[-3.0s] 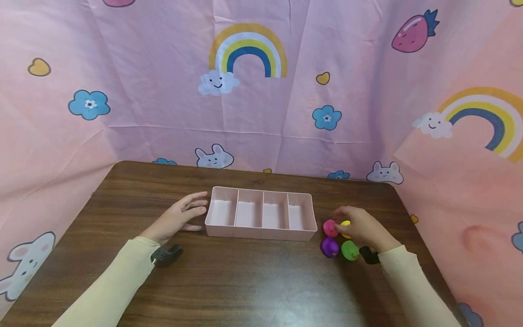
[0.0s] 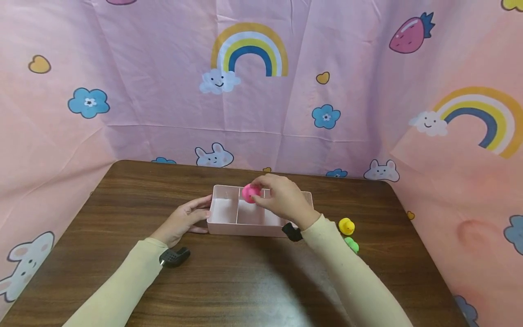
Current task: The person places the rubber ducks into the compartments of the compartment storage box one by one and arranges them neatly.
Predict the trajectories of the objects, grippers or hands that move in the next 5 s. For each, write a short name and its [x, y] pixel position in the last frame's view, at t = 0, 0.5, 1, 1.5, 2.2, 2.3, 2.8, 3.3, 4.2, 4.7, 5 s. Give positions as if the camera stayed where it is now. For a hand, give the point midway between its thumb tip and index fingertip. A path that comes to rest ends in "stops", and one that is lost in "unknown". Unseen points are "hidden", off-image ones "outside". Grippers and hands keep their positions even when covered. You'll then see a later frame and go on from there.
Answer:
pink rubber duck: [251, 193] [225, 201] [224, 207] stops
right hand: [244, 193] [217, 201] [216, 205] [214, 207] [214, 207] [214, 207] [248, 190] [329, 196] [342, 227] [340, 225] [340, 218]

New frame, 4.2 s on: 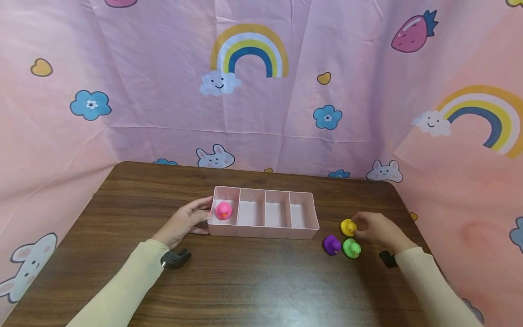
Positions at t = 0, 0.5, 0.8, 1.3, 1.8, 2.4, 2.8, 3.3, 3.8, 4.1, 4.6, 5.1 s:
yellow rubber duck: [348, 228] [348, 226] [348, 218] [316, 196] [262, 194] [254, 205] [252, 209] [250, 211] stops
right hand: [344, 229] [342, 227] [342, 219] [310, 197] [256, 196] [246, 204] [244, 208] [242, 209] stops

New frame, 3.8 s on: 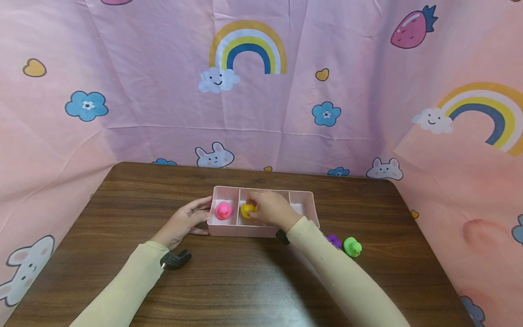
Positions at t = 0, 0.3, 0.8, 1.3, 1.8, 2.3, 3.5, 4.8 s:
purple rubber duck: [334, 242] [334, 242] [334, 242] [334, 242] [334, 242] [334, 242] [332, 242] [313, 197]
right hand: [240, 209] [240, 210] [239, 210] [239, 211] [248, 205] [321, 220] [326, 243] [308, 200]

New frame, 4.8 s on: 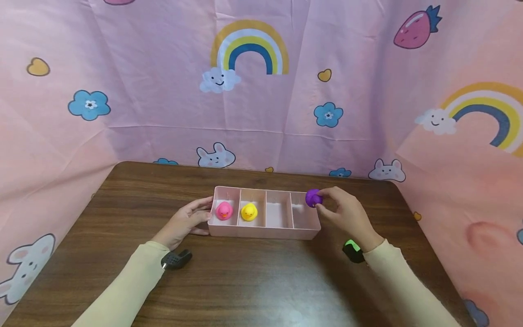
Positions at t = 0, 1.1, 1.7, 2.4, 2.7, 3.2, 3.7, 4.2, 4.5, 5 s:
purple rubber duck: [314, 198] [276, 208] stops
green rubber duck: [352, 245] [352, 245] [352, 245] [352, 245] [352, 245] [352, 245] [354, 250] [352, 250] [352, 250] [347, 235]
right hand: [308, 201] [268, 209] [266, 212] [266, 213] [274, 205] [335, 217] [345, 247] [344, 250] [344, 250] [341, 235]

